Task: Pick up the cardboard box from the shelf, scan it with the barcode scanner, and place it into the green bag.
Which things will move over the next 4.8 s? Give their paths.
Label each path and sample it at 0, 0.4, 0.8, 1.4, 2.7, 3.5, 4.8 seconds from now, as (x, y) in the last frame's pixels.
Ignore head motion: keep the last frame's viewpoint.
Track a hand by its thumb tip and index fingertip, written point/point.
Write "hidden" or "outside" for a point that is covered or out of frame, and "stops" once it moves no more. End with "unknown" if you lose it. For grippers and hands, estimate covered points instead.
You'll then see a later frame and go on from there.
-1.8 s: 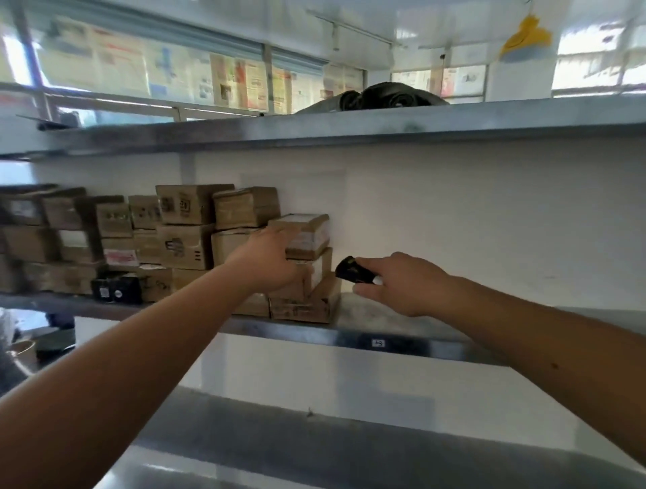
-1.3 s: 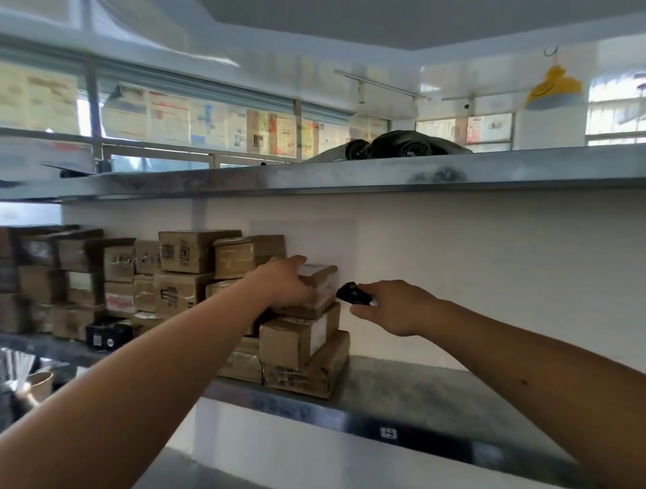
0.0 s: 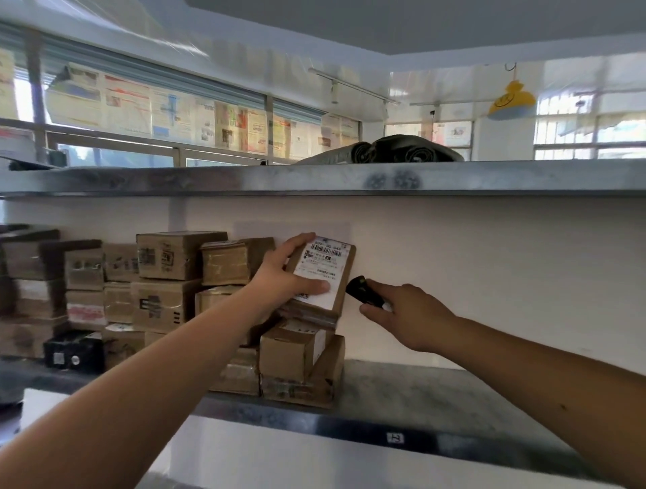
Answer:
black handheld barcode scanner: (367, 293) (363, 317) (367, 372) outside outside outside hidden
small cardboard box with large white label: (321, 277) (308, 300) (297, 338) (267, 375) (233, 487) outside hidden
left hand: (329, 289)/(316, 236) (310, 310)/(304, 262) (303, 378)/(297, 285) (279, 428)/(242, 314) outside/(228, 402) outside unknown
right hand: (363, 304)/(364, 277) (357, 328)/(362, 294) (355, 390)/(363, 340) outside/(355, 484) outside outside unknown

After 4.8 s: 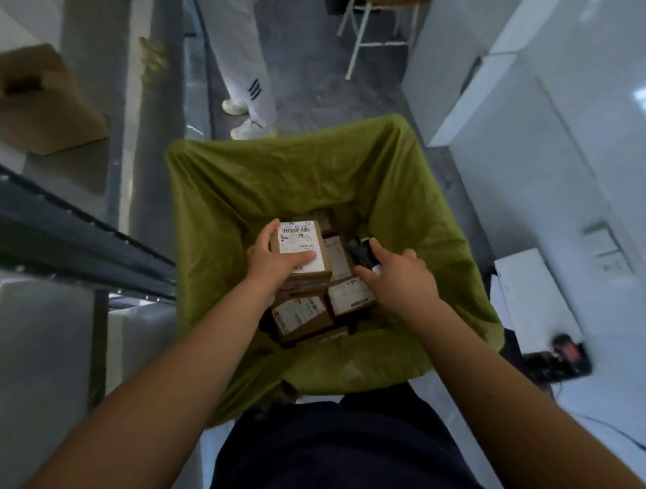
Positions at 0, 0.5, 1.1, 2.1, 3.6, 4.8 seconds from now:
black handheld barcode scanner: (362, 254) (360, 252) (365, 263) (363, 265) outside hidden
small cardboard box with large white label: (301, 253) (319, 229) (336, 219) (338, 222) hidden hidden
left hand: (317, 255)/(281, 218) (327, 233)/(296, 218) (330, 222)/(304, 216) (315, 267)/(304, 244) unknown
right hand: (357, 262)/(376, 234) (355, 258)/(373, 240) (361, 269)/(377, 253) (357, 273)/(376, 253) outside unknown

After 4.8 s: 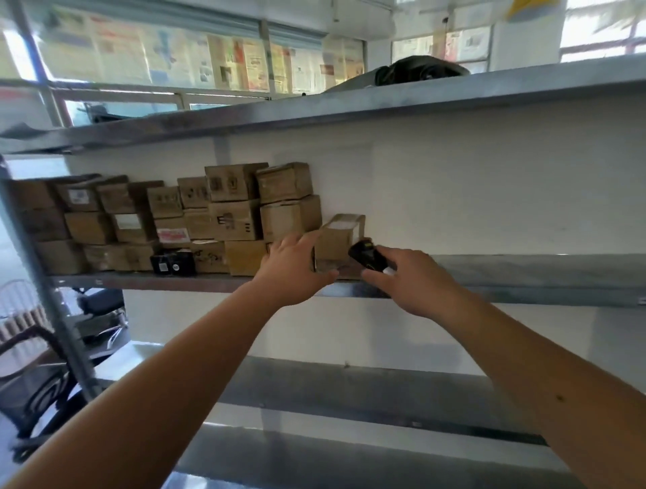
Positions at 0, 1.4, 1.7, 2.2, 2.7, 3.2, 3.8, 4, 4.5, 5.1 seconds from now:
black handheld barcode scanner: (369, 257) (408, 231) (412, 238) (411, 242) (419, 262) (423, 288) (433, 307) (440, 311) (455, 323) outside
long cardboard box with yellow-marked label: (339, 237) (359, 242) (367, 240) (370, 230) (365, 236) (367, 235) (368, 234) (369, 233) (402, 258) (484, 411)
left hand: (337, 271)/(321, 226) (354, 217)/(345, 225) (364, 219)/(342, 220) (376, 236)/(351, 202) (370, 251)/(354, 211) (369, 254)/(356, 217) (370, 252)/(358, 216) (371, 252)/(359, 216) (400, 282)/(383, 233) (483, 465)/(457, 385)
right hand: (363, 269)/(369, 258) (402, 239)/(404, 230) (405, 243)/(408, 235) (406, 248)/(407, 240) (416, 266)/(415, 248) (420, 293)/(417, 277) (432, 314)/(429, 300) (439, 319)/(435, 300) (452, 333)/(451, 314) outside

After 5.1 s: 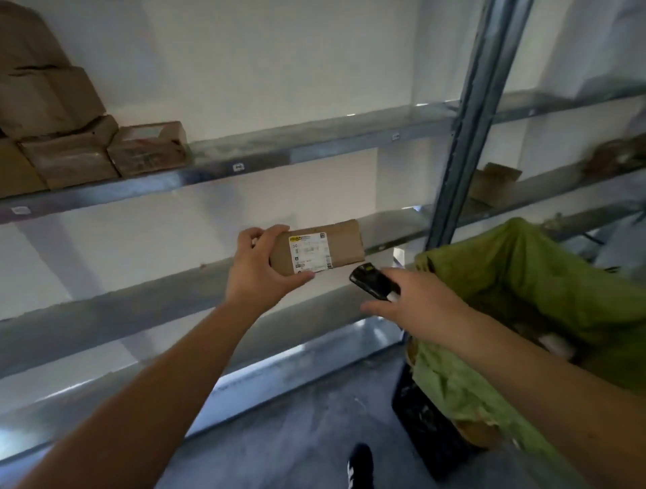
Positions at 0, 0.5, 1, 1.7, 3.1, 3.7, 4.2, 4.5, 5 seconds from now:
black handheld barcode scanner: (374, 282) (510, 322) (578, 322) (563, 332) (520, 347) (510, 342) (508, 346) (507, 348) (518, 348)
long cardboard box with yellow-marked label: (317, 249) (458, 279) (521, 285) (506, 334) (479, 305) (473, 311) hidden hidden hidden
left hand: (312, 273)/(287, 227) (451, 298)/(432, 252) (515, 294)/(495, 261) (507, 323)/(475, 315) (471, 322)/(483, 308) (454, 331)/(464, 324) (443, 327)/(463, 321) (447, 327)/(465, 318) (454, 326)/(470, 315)
right hand: (356, 302)/(369, 279) (504, 331)/(510, 316) (572, 325)/(577, 322) (555, 326)/(581, 338) (513, 341)/(532, 353) (505, 337)/(521, 347) (503, 341)/(519, 351) (500, 343)/(517, 354) (511, 343)/(530, 354)

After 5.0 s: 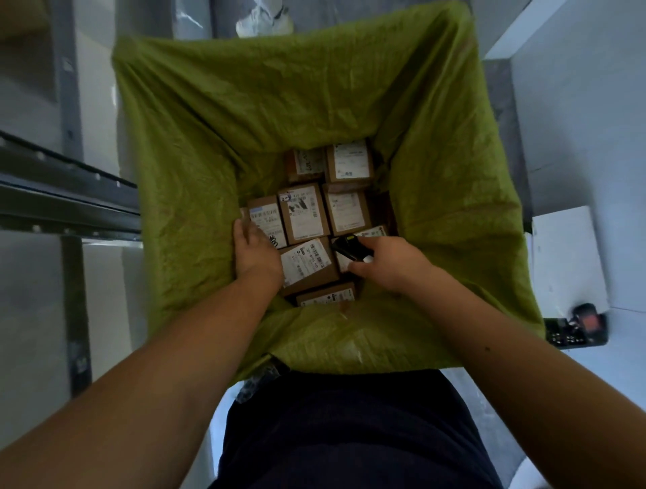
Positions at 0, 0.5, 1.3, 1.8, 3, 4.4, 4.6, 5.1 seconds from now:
black handheld barcode scanner: (352, 249) (351, 252) outside hidden hidden hidden hidden hidden
left hand: (275, 275)/(262, 234) (299, 276)/(275, 233) outside unknown
right hand: (349, 263)/(359, 232) (354, 270)/(353, 227) outside unknown

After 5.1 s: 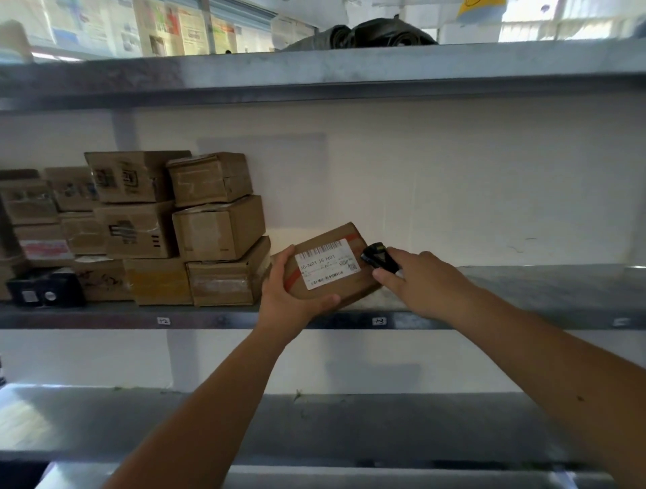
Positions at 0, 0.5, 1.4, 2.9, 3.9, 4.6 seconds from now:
black handheld barcode scanner: (382, 259) (412, 310) (445, 388) outside outside outside
cardboard box with red stripe: (325, 269) (333, 270) (339, 270) outside outside outside
left hand: (340, 299)/(296, 248) (346, 302)/(311, 236) (351, 309)/(322, 242) outside outside outside
right hand: (375, 267)/(382, 264) (406, 319)/(402, 292) (445, 405)/(439, 359) outside outside outside

